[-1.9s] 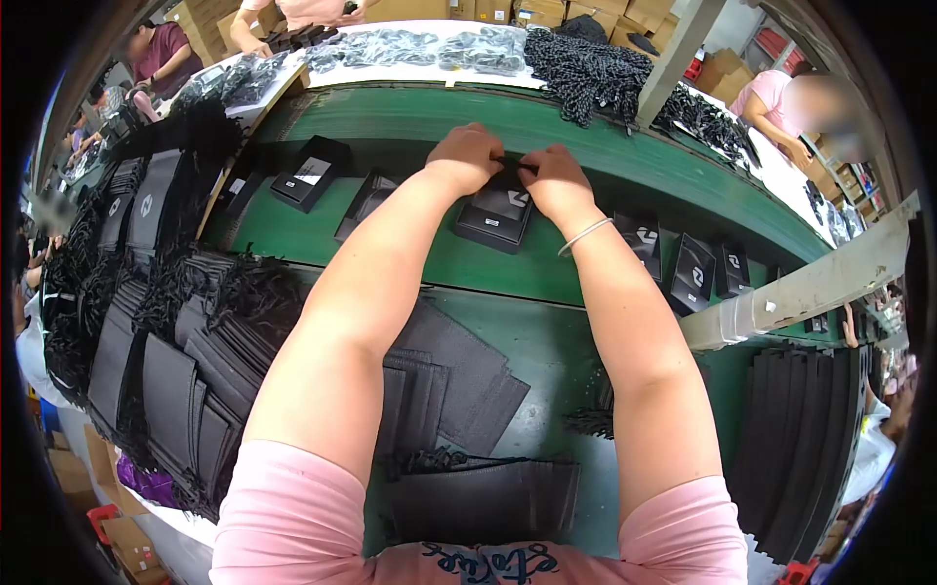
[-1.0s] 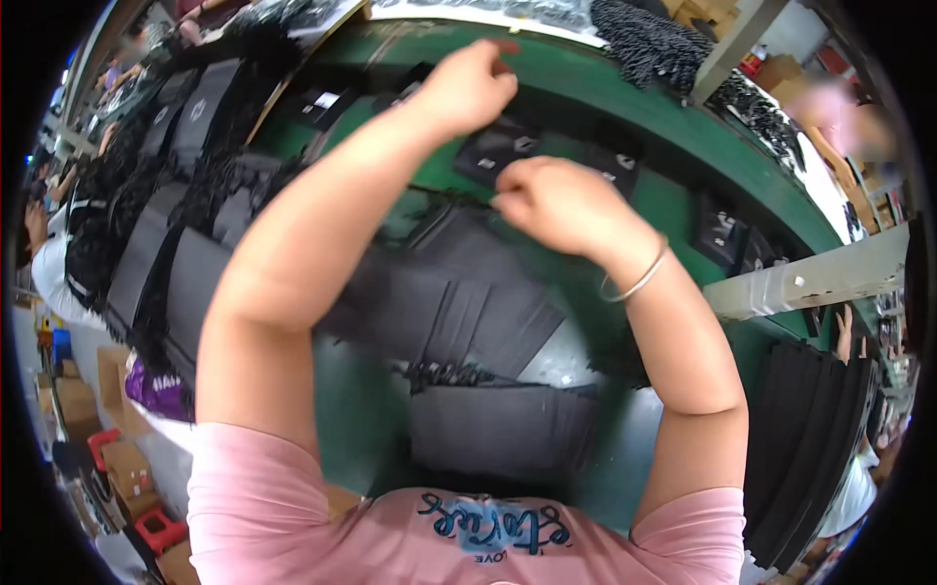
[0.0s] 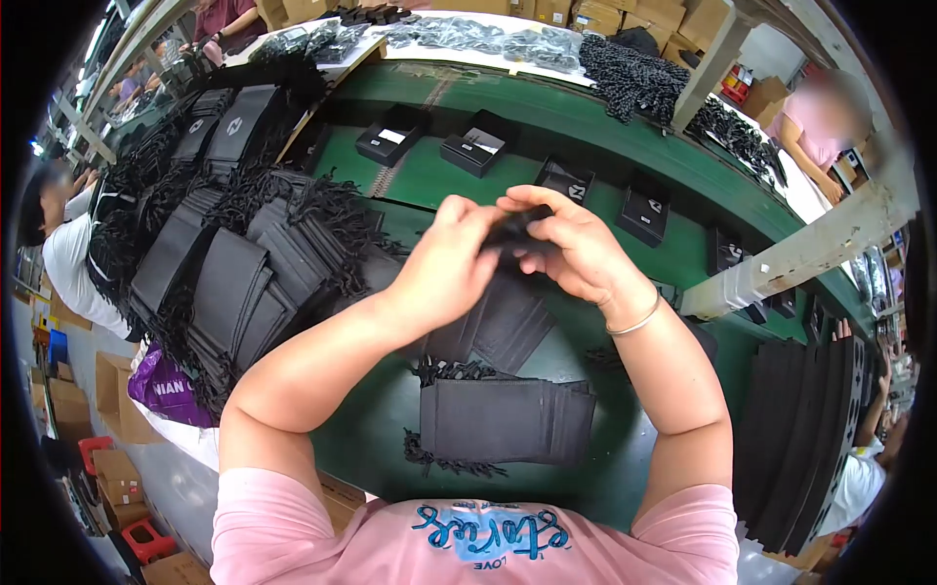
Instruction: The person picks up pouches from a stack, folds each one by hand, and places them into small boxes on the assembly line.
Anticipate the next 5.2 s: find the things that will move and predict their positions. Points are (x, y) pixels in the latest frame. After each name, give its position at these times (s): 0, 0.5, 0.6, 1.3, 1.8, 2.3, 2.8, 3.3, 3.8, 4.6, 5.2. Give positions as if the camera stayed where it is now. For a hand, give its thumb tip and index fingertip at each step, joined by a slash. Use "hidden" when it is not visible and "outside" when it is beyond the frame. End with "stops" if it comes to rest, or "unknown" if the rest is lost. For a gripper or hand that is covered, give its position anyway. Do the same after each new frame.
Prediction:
black drawstring pouch: (515, 234) (570, 219) (573, 201) (574, 129) (586, 159) (608, 175) (627, 184) stops
black drawstring pouch: hidden hidden hidden hidden hidden hidden hidden (391, 279) (467, 242) (583, 246) (615, 190)
small black box: (391, 136) (391, 136) (391, 136) (391, 136) (391, 136) (391, 136) (489, 157) (482, 178) stops
left hand: (493, 255)/(502, 211) (528, 222)/(534, 183) (534, 203)/(541, 172) (545, 119)/(553, 113) (574, 144)/(578, 143) (594, 158)/(593, 147) (488, 205)/(496, 173) (436, 137)/(434, 125) (439, 248)/(435, 209) (557, 242)/(561, 201) (603, 160)/(605, 154)
right hand: (526, 212)/(524, 209) (560, 221)/(557, 211) (565, 206)/(563, 195) (575, 126)/(575, 121) (602, 154)/(602, 151) (624, 164)/(626, 161) (481, 273)/(499, 259) (403, 276)/(413, 255) (506, 238)/(503, 232) (587, 238)/(600, 234) (632, 174)/(636, 167)

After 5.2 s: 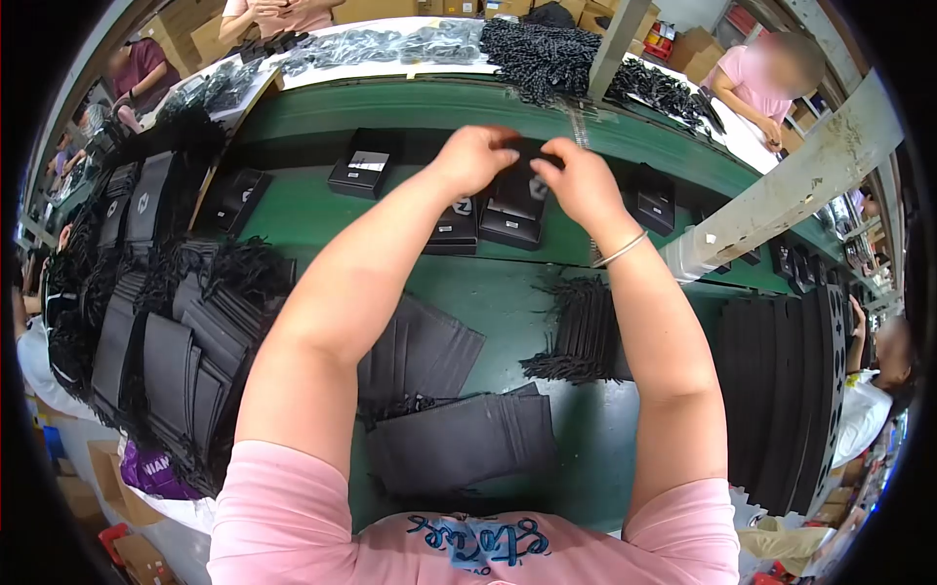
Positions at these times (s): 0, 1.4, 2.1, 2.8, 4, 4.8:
black drawstring pouch: (520, 187) (668, 240) (668, 240) (668, 240) (668, 240) hidden
black drawstring pouch: hidden (366, 326) (359, 291) (447, 299) (522, 220) (526, 280)
small black box: (365, 165) (406, 196) (522, 246) stops
left hand: (509, 153)/(511, 144) (405, 220)/(412, 195) (336, 315)/(326, 272) (435, 289)/(436, 244) (505, 186)/(500, 182) (304, 173)/(308, 170)
right hand: (542, 161)/(547, 152) (386, 320)/(384, 294) (402, 295)/(400, 283) (474, 272)/(469, 268) (546, 192)/(544, 182) (338, 307)/(351, 280)

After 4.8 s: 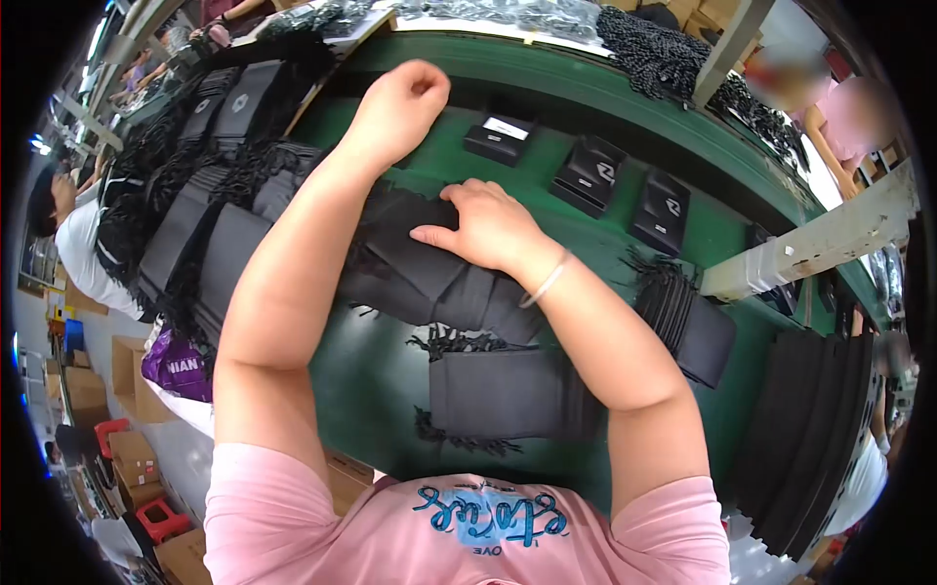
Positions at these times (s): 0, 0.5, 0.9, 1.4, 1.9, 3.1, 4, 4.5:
black drawstring pouch: (417, 241) (490, 226) (556, 226) (593, 213) (630, 143) (662, 193) (727, 242) (727, 242)
left hand: (438, 95)/(441, 94) (452, 191)/(446, 162) (529, 250)/(545, 201) (569, 198)/(583, 172) (619, 123)/(624, 115) (660, 163)/(644, 153) (656, 559)/(675, 536) (729, 515)/(719, 512)
right hand: (437, 232)/(454, 210) (497, 203)/(501, 193) (563, 210)/(547, 185) (609, 206)/(604, 200) (644, 142)/(642, 137) (685, 182)/(687, 173) (531, 251)/(517, 234) (589, 306)/(578, 294)

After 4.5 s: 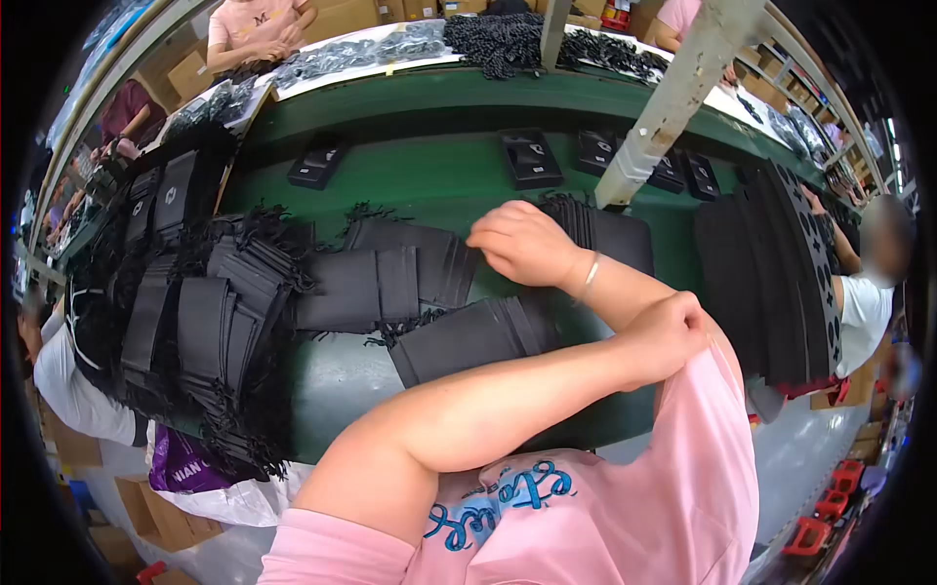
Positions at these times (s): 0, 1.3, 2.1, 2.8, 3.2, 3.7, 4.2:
black drawstring pouch: hidden (358, 287) (452, 278) (437, 240) (443, 214) (427, 192) (367, 116)
left hand: (710, 353)/(699, 355) (394, 397)/(386, 385) (431, 310)/(415, 277) (428, 244)/(425, 220) (420, 217)/(416, 185) (409, 178)/(420, 167) (356, 105)/(366, 96)
right hand: (494, 246)/(480, 240) (422, 289)/(423, 283) (470, 252)/(451, 242) (443, 207)/(439, 206) (447, 209)/(455, 195) (444, 188)/(440, 169) (379, 115)/(382, 107)

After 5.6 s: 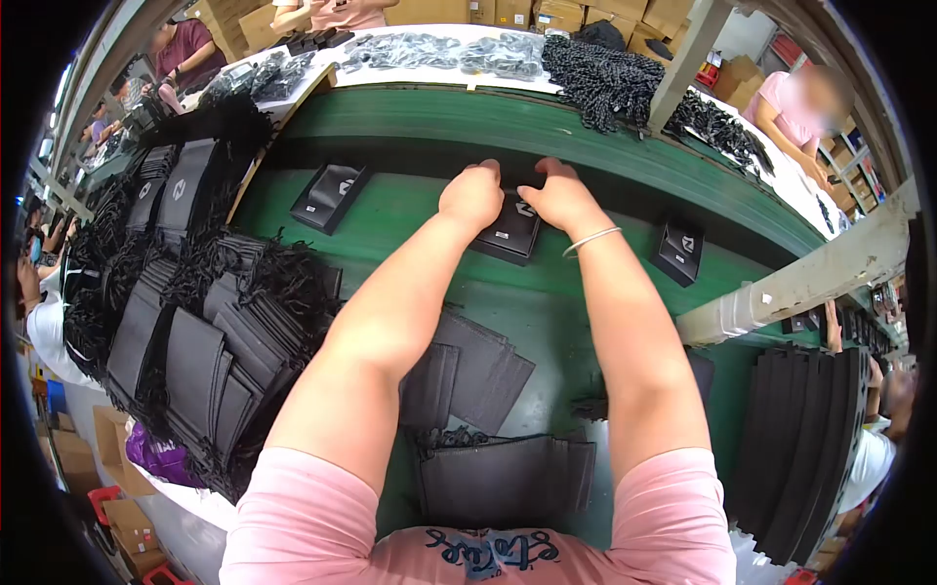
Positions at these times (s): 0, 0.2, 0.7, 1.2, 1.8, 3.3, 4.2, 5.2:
black drawstring pouch: (515, 216) (517, 230) (528, 319) (528, 319) (528, 319) (528, 319) (528, 319) hidden
black drawstring pouch: hidden hidden hidden hidden hidden hidden (503, 386) (493, 366)
stack of black pouches: (480, 366) (480, 366) (480, 366) (480, 366) (463, 376) (516, 349) (513, 383) (513, 383)
left hand: (494, 191)/(488, 186) (487, 187)/(485, 185) (397, 388)/(395, 378) (362, 414)/(356, 394) (371, 429)/(369, 390) (394, 406)/(385, 367) (396, 419)/(372, 372) (472, 387)/(480, 346)
right hand: (540, 182)/(539, 174) (539, 241)/(516, 226) (517, 516)/(500, 500) (488, 471)/(475, 451) (461, 346)/(458, 322) (541, 340)/(536, 299) (537, 387)/(533, 366) (515, 372)/(499, 354)

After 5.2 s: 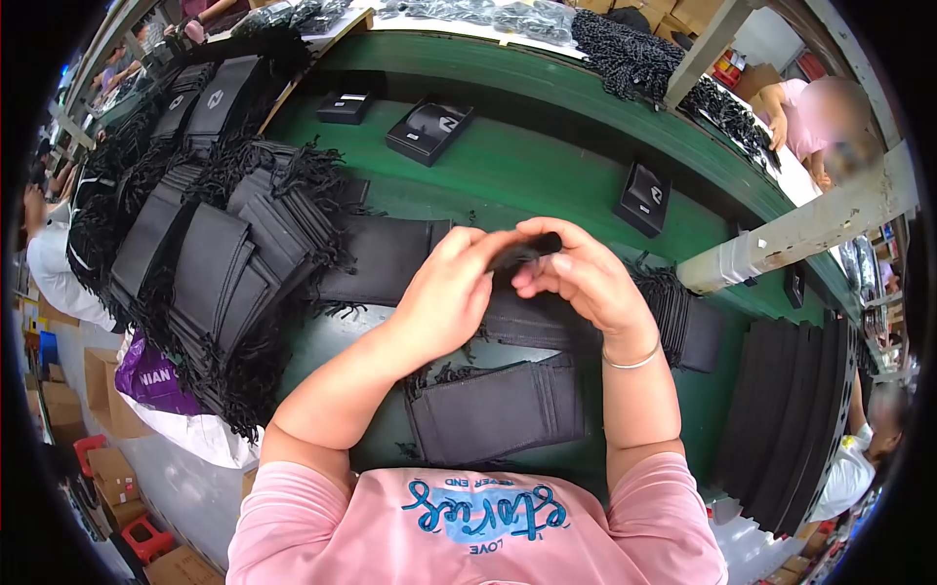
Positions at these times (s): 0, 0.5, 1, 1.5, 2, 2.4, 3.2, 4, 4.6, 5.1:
black drawstring pouch: (523, 257) (524, 278) (490, 151) (416, 72) (449, 115) (471, 127) (611, 232) stops
left hand: (496, 284)/(509, 242) (497, 264)/(503, 225) (469, 128)/(477, 116) (406, 57)/(409, 47) (442, 91)/(445, 82) (458, 99)/(458, 89) (361, 141)/(376, 96) (318, 322)/(340, 319) (370, 398)/(383, 394) (433, 351)/(436, 336)
right hand: (543, 263)/(529, 246) (541, 267)/(542, 244) (509, 138)/(507, 122) (433, 64)/(436, 57) (473, 92)/(474, 90) (497, 103)/(499, 99) (294, 553)/(257, 493) (263, 552)/(264, 549) (267, 556)/(268, 555) (547, 265)/(546, 246)

